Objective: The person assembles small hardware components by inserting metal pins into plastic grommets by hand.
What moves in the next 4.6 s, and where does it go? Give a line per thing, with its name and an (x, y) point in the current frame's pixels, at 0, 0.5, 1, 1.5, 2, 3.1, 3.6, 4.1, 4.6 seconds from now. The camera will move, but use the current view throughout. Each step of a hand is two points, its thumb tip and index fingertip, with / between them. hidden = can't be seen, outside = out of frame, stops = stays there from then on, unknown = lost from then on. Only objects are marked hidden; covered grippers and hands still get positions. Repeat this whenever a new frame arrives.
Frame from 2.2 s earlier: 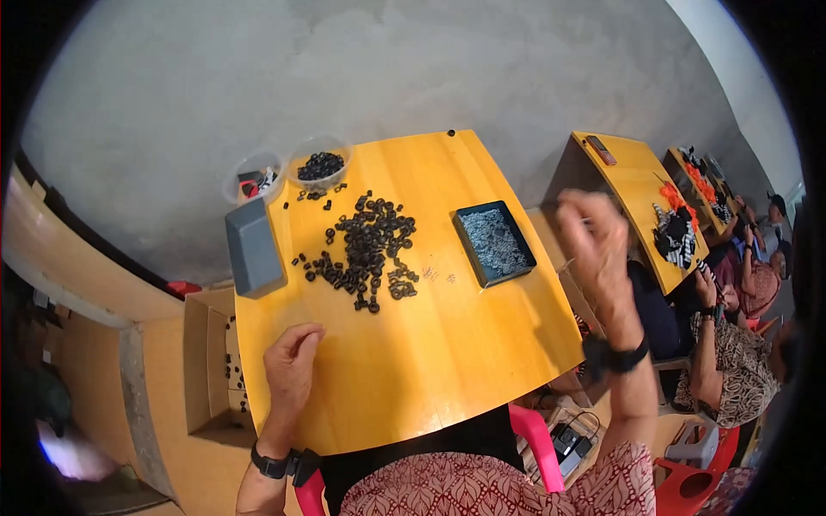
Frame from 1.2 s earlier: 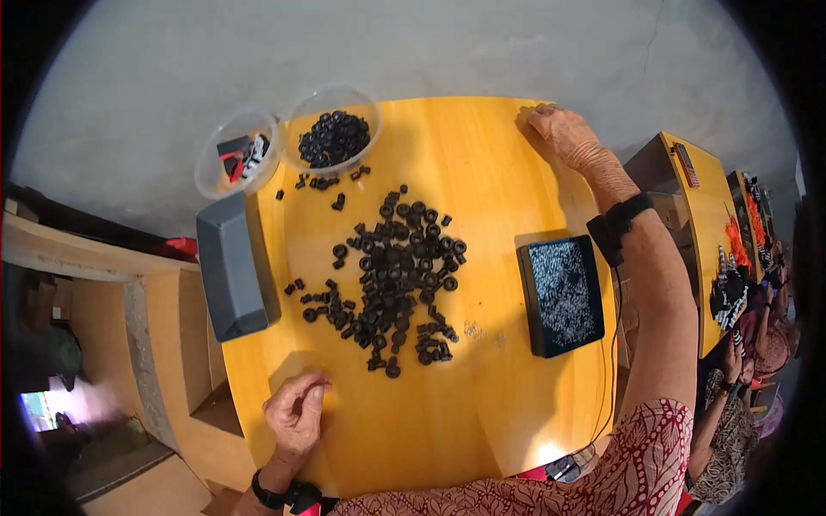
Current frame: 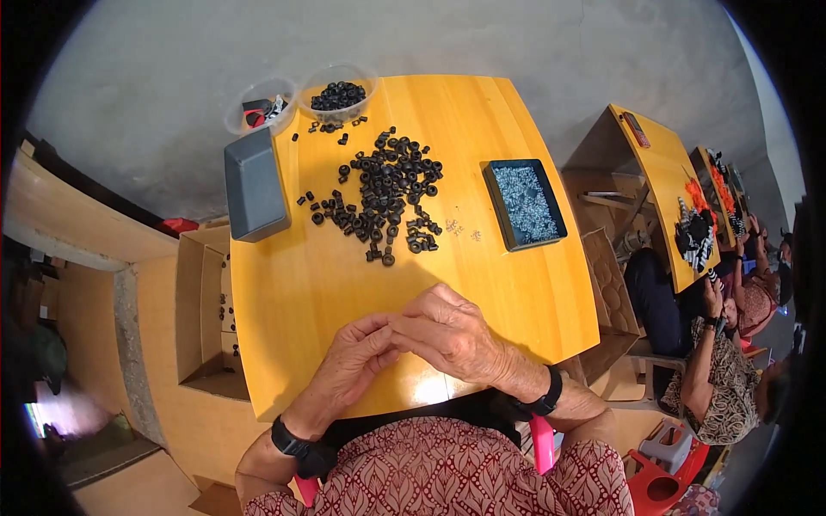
round black plastic grommet: hidden (401, 321) (401, 317) (400, 317) (399, 316) (403, 318) (420, 304) (436, 307) (402, 314)
small metal pin: hidden hidden hidden hidden hidden hidden (423, 292) (425, 327) (392, 326)
right hand: (406, 334)/(400, 317) (457, 228)/(463, 222) (482, 208)/(484, 202) (482, 205)/(482, 199) (501, 203)/(500, 196) (440, 199)/(441, 189) (434, 290)/(428, 280) (433, 330)/(429, 319) (430, 321)/(429, 292)

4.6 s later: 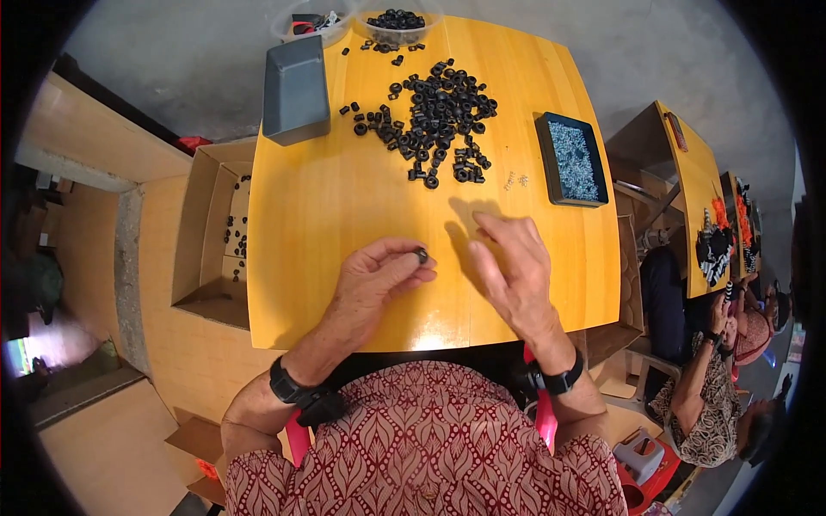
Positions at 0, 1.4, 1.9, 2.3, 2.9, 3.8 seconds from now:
round black plastic grommet: (421, 255) (409, 252) (411, 253) (395, 234) (435, 230) (463, 231)
small black plastic insert: hidden hidden hidden (418, 193) (449, 232) (478, 244)
round black plastic grommet: (431, 182) (431, 183) (424, 186) (419, 189) (409, 194) (409, 194)
small metal pin: (423, 255) (412, 252) (413, 251) (398, 233) (437, 228) (466, 230)
left hand: (414, 259)/(424, 249) (399, 254)/(411, 243) (399, 252)/(411, 243) (387, 237)/(399, 226) (424, 235)/(431, 219) (451, 239)/(459, 221)
right hand: (465, 256)/(471, 224) (441, 181)/(434, 169) (423, 194)/(413, 180) (426, 202)/(419, 190) (450, 246)/(453, 227) (480, 253)/(490, 238)

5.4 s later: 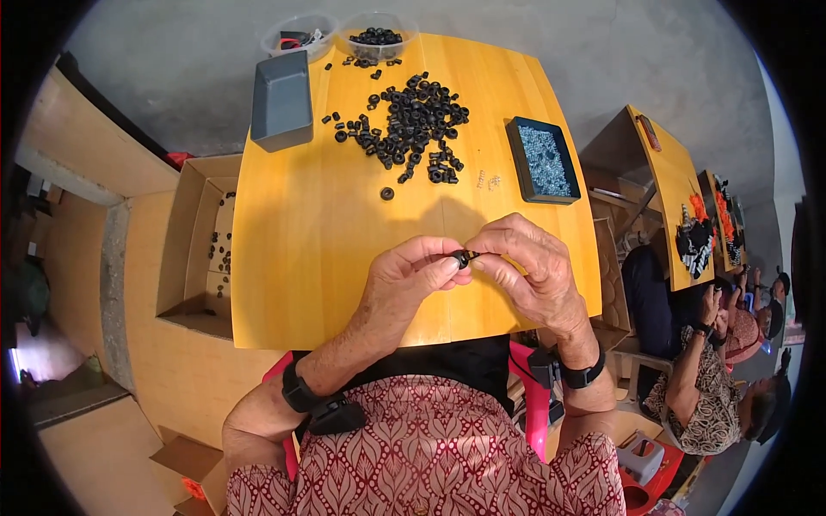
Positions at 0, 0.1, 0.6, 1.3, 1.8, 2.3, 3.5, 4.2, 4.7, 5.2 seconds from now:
left hand: (451, 262)/(459, 251) (450, 263)/(459, 251) (446, 262)/(454, 251) (450, 261)/(460, 249) (451, 259)/(459, 248) (451, 259)/(459, 248) (448, 262)/(451, 257) (445, 267)/(446, 263) (449, 267)/(452, 266) (449, 268)/(452, 272)
right hand: (479, 262)/(476, 246) (476, 264)/(472, 247) (467, 268)/(464, 250) (467, 268)/(470, 238) (464, 280)/(475, 231) (462, 278)/(473, 224) (455, 277)/(471, 256) (451, 279)/(464, 262) (453, 277)/(467, 259) (452, 279)/(472, 276)

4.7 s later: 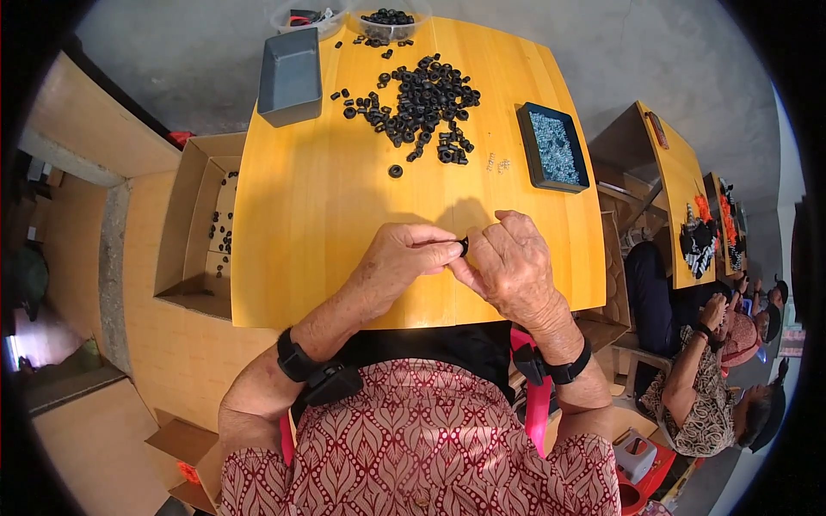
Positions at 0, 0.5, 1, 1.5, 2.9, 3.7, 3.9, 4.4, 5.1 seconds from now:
round black plastic grommet: (462, 246) (462, 251) (462, 256) (461, 255) (471, 260) stops
left hand: (455, 248)/(458, 247) (455, 249)/(458, 253) (456, 252)/(459, 255) (455, 246)/(460, 251) (463, 257)/(471, 254) stops
right hand: (459, 258)/(475, 240) (458, 259)/(479, 258) (457, 267)/(477, 261) (456, 261)/(478, 262) (485, 269)/(478, 241) (484, 271)/(485, 250) (489, 273)/(486, 256) (497, 265)/(491, 253) (493, 266)/(491, 252)

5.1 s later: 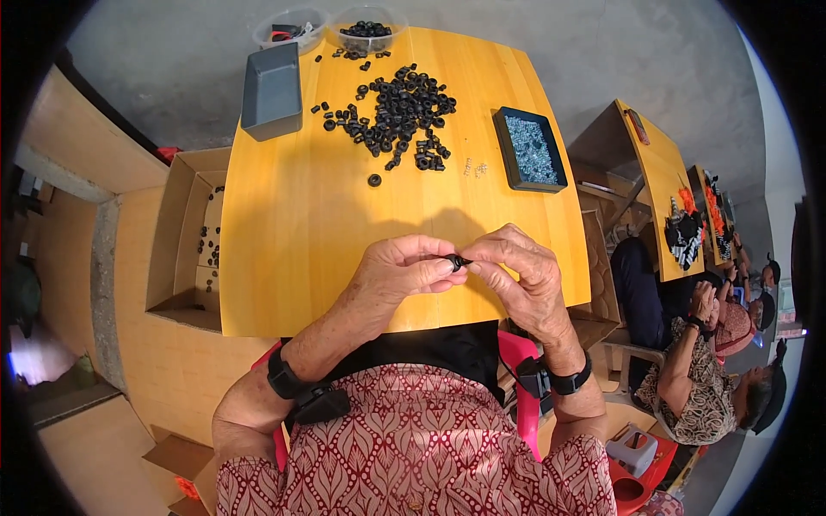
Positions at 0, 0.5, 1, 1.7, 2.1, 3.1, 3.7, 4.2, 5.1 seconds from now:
left hand: (445, 263)/(452, 252) (445, 260)/(453, 251) (443, 262)/(452, 253) (441, 259)/(449, 252) (439, 260)/(448, 254) (441, 263)/(443, 241) (439, 249)/(440, 224) (440, 237)/(454, 234) (433, 261)/(436, 257)
right hand: (472, 267)/(469, 253) (474, 265)/(471, 251) (468, 267)/(463, 252) (453, 273)/(455, 247) (446, 277)/(450, 247) (447, 272)/(461, 252) (450, 273)/(470, 269) (415, 291)/(423, 272) (430, 270)/(454, 264)

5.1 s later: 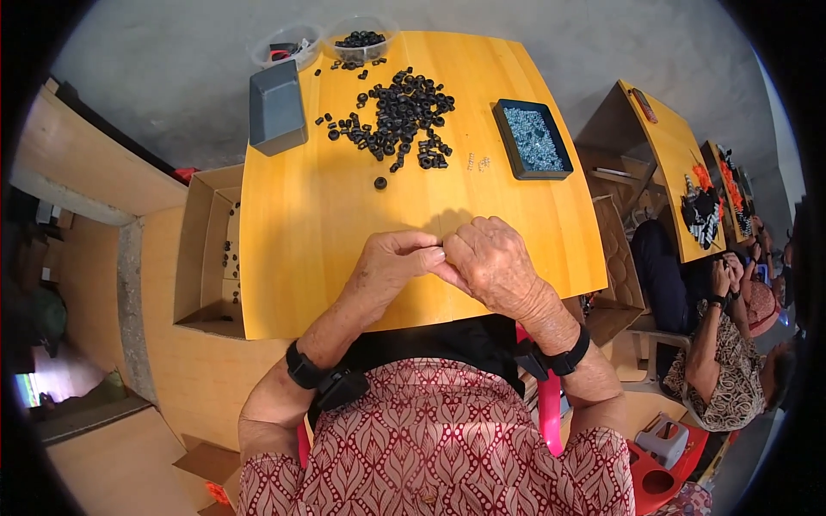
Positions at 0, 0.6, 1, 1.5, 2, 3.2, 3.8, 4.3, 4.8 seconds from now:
round black plastic grommet: hidden (424, 270) (428, 265) (432, 260) (438, 264) (441, 264) (443, 269) (437, 271) hidden
left hand: (440, 255)/(444, 252) (430, 223)/(443, 223) (428, 231)/(456, 236) (432, 270)/(424, 238) (434, 266)/(427, 237) (433, 264)/(435, 262) (437, 272)/(441, 268) (433, 232)/(446, 227) (433, 239)/(455, 245)
right hand: (438, 264)/(461, 257) (424, 276)/(439, 258) (423, 290)/(430, 277) (438, 276)/(452, 267) (443, 277)/(458, 272) (437, 282)/(457, 259) (445, 283)/(462, 266) (436, 284)/(450, 265) (416, 306)/(426, 282)

